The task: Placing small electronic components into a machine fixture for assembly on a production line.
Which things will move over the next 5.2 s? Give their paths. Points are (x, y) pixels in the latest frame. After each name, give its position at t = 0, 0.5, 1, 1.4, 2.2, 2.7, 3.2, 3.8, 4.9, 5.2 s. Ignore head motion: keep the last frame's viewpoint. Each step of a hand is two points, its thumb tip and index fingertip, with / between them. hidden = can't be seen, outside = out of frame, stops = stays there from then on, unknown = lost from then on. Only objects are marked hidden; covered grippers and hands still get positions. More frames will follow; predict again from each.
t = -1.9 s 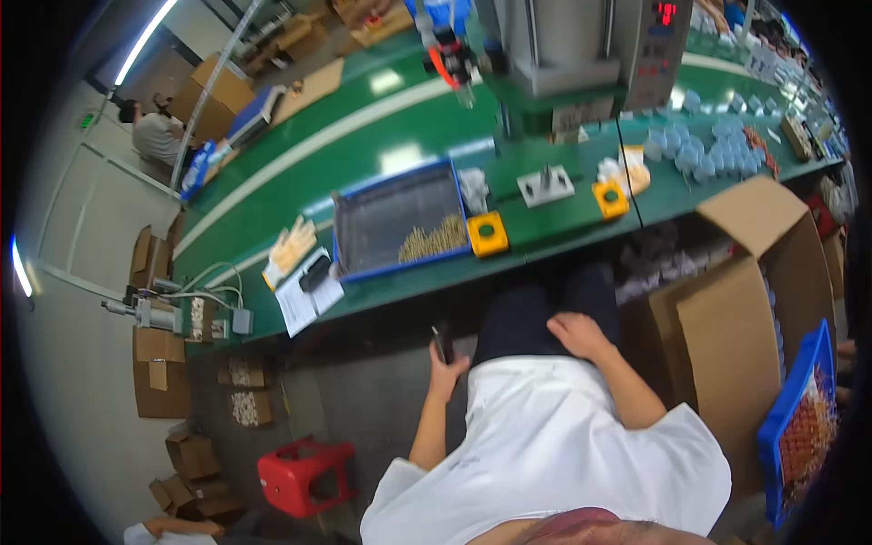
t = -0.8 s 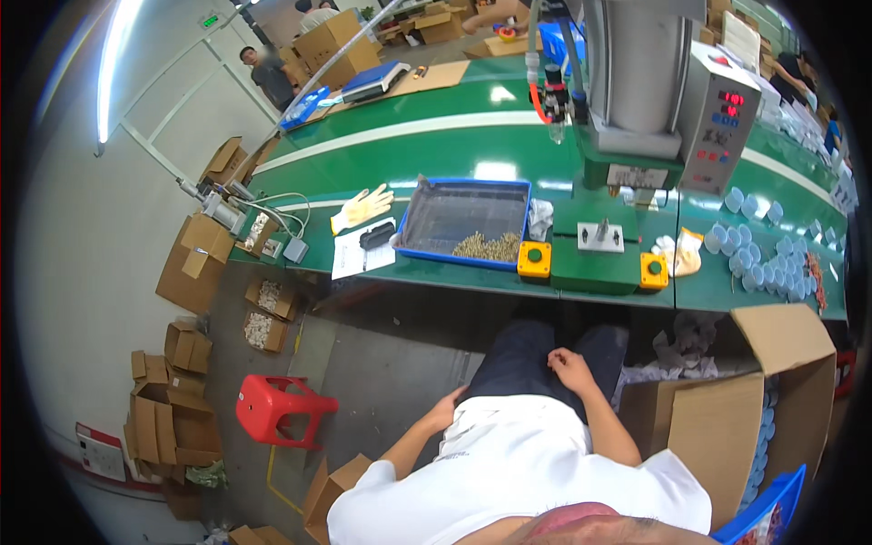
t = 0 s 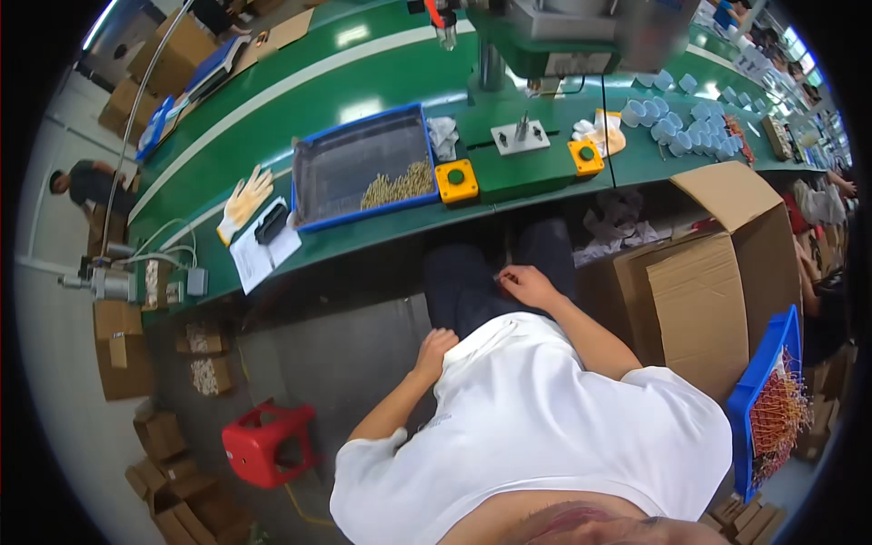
light blue plastic cup housing with wire: (632, 113) (632, 113) (652, 101) (544, 118) hidden hidden (527, 123) stops
left hand: (457, 352)/(455, 344) (421, 287)/(421, 276) (467, 191)/(464, 175) (457, 197)/(454, 182) (455, 202)/(453, 185) (460, 202)/(456, 186) (465, 200)/(459, 186) (461, 197)/(454, 184) (383, 199)/(380, 196) (378, 198)/(374, 193)
right hand: (503, 278)/(503, 276) (636, 144)/(636, 145) (641, 109)/(651, 106) (519, 145)/(544, 109) (513, 142)/(537, 111) (517, 143)/(526, 122) (585, 164)/(584, 157) stops

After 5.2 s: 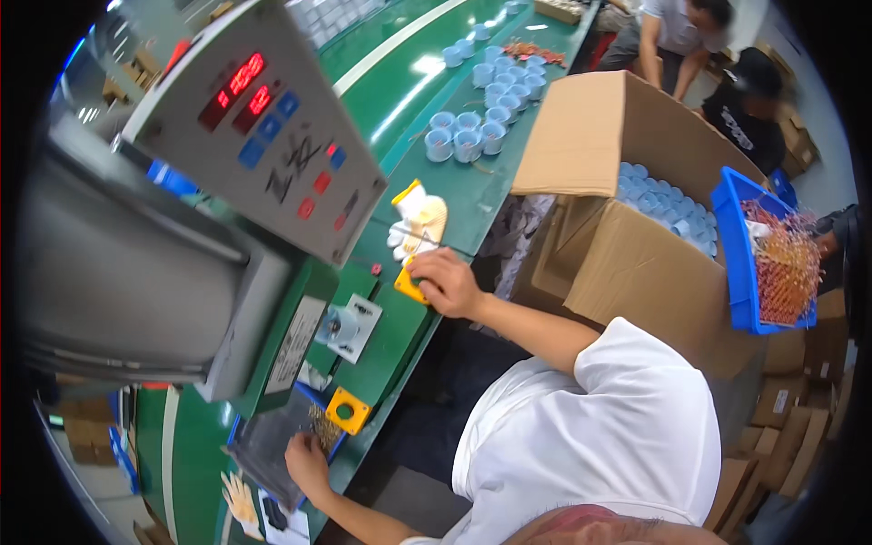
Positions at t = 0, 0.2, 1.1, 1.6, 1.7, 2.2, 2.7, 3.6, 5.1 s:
left hand: (316, 444)/(310, 441) (317, 452)/(310, 448) (314, 344)/(305, 338) (327, 320)/(320, 317) (321, 326)/(317, 325) (328, 327)/(319, 322) (353, 405)/(344, 403) (332, 416)/(325, 412) (321, 426)/(315, 424)
right hand: (426, 282)/(421, 274) (425, 284)/(419, 276) (430, 275)/(421, 267) (433, 276)/(425, 268) (424, 283)/(416, 276) (423, 283)/(415, 274) (429, 290)/(422, 280) (436, 269)/(425, 261) (342, 354)/(330, 304)

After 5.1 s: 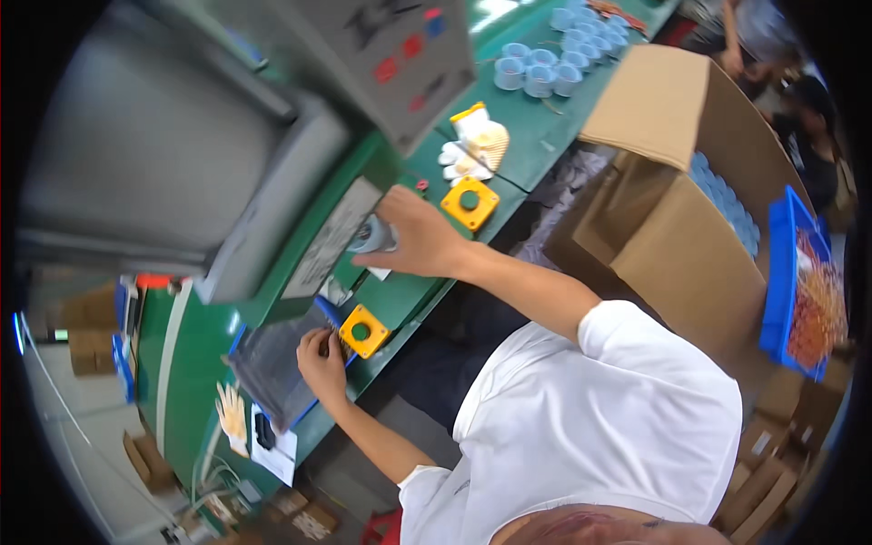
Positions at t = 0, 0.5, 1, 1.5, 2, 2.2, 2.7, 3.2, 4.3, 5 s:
light blue plastic cup housing with wire: (372, 234) hidden hidden hidden hidden hidden hidden hidden hidden (502, 21)
light blue plastic cup housing with wire: (510, 74) (510, 74) (510, 66) (402, 232) (377, 246) (383, 245) (377, 237) stops
left hand: (330, 337)/(325, 334) (331, 330)/(327, 326) (331, 333)/(327, 330) (331, 336)/(325, 334) (330, 336)/(325, 335) (331, 336)/(326, 334) (377, 326)/(375, 325) (360, 326)/(356, 324) (351, 299)/(347, 298) (355, 235)/(349, 237)
right hand: (373, 262)/(371, 207) (413, 65)/(426, 42) (510, 76)/(511, 57) (413, 251)/(418, 196) (375, 248)/(364, 204) (372, 251)/(370, 203) (456, 210)/(456, 187) (490, 197)/(484, 184) (483, 196)/(476, 190) (466, 205)/(461, 202)

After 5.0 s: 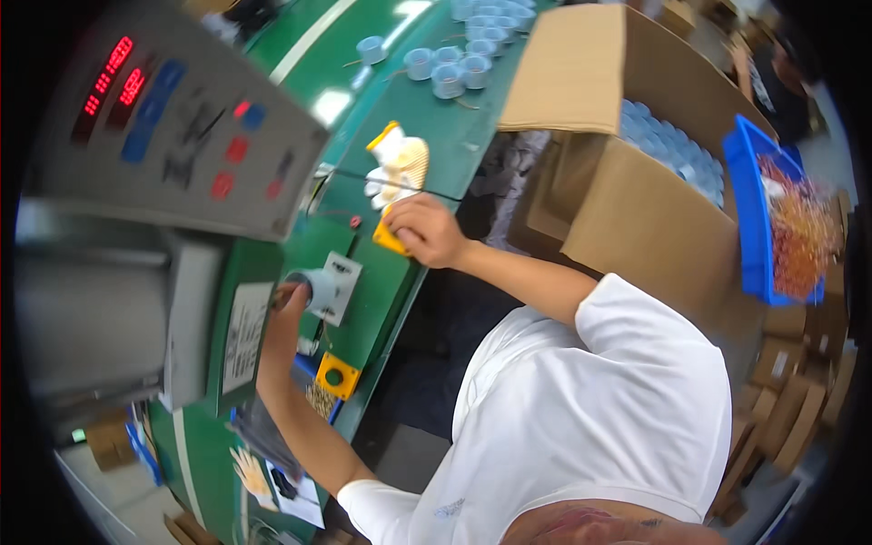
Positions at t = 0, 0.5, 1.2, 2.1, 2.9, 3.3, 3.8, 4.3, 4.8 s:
light blue plastic cup housing with wire: (315, 289) (315, 289) (315, 289) (315, 289) (315, 289) (315, 289) (343, 269) hidden hidden
light blue plastic cup housing with wire: (448, 80) (448, 80) (448, 80) (448, 80) (448, 80) (448, 80) (448, 80) (448, 80) (451, 62)
left hand: (304, 287)/(300, 290) (304, 284)/(299, 285) (345, 360)/(334, 357) (316, 374)/(312, 370) (309, 373)/(302, 368) (308, 367)/(300, 363) (315, 367)/(308, 362) stops
right hand: (405, 229)/(399, 227) (404, 227)/(399, 225) (417, 227)/(414, 220) (412, 227)/(407, 220) (399, 229)/(397, 223) (350, 294)/(334, 252) (344, 282)/(332, 229) (341, 110)/(347, 82) (446, 79)/(452, 68)

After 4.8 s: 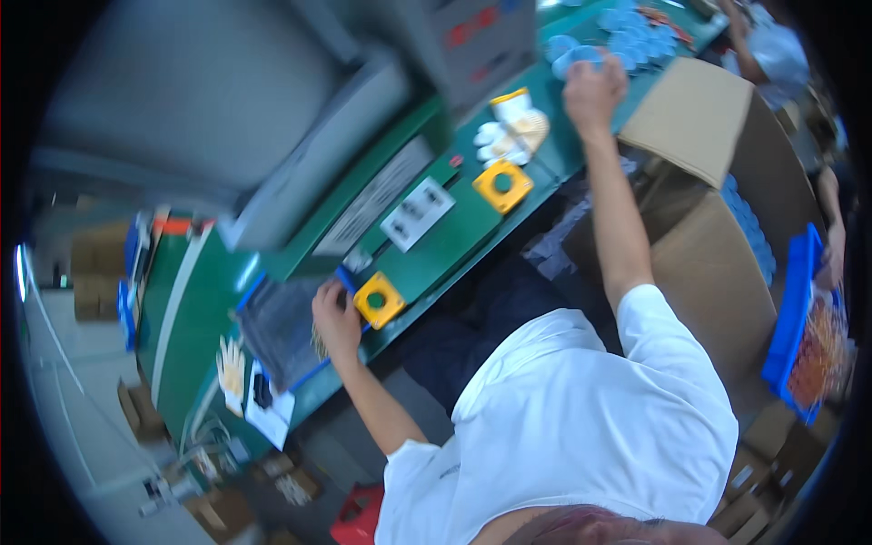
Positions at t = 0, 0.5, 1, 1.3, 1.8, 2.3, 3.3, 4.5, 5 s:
light blue plastic cup housing with wire: (586, 61) (407, 210) (406, 214) (403, 217) (405, 219) (356, 242) stops
left hand: (348, 295)/(342, 288) (337, 288)/(336, 286) (341, 289)/(336, 282) (343, 288)/(338, 282) (345, 288)/(341, 283) (394, 297)/(390, 292) (387, 277)/(382, 272) (395, 213)/(381, 194) (400, 186)/(389, 164)
right hand: (574, 74)/(582, 67) (406, 228)/(415, 173) (397, 221)/(400, 175) (398, 221)/(404, 177) (402, 224)/(415, 184) (495, 187)/(497, 166) (516, 185)/(510, 162) (514, 180)/(503, 170) (514, 176)/(507, 167)

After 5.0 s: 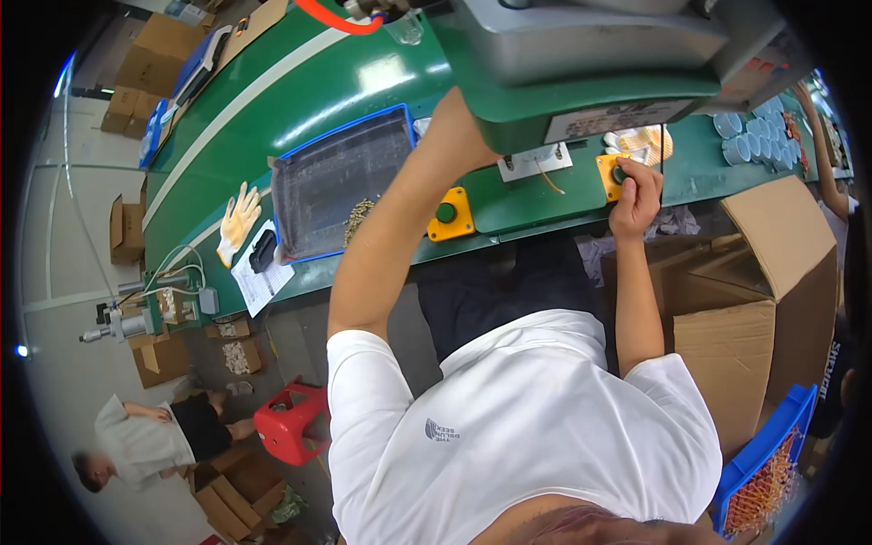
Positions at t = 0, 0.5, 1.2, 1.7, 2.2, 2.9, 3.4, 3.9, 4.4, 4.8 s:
light blue plastic cup housing with wire: hidden hidden hidden hidden hidden hidden hidden (737, 123) (558, 161) (548, 150)
left hand: (533, 120)/(535, 93) (461, 219)/(451, 208) (398, 174)/(396, 163) (420, 175)/(415, 171) (449, 185)/(448, 185) (441, 184)/(440, 189) (468, 172)/(466, 175) (448, 191)/(444, 191) (444, 186)/(442, 189) (442, 186)/(440, 189)
right hand: (627, 176)/(624, 165) (631, 178)/(626, 169) (632, 174)/(631, 159) (631, 175)/(631, 161) (592, 169)/(611, 138) (663, 66)/(670, 55) (750, 100)/(764, 97) (750, 125)/(752, 111) (536, 177)/(570, 134) (523, 162)/(550, 119)

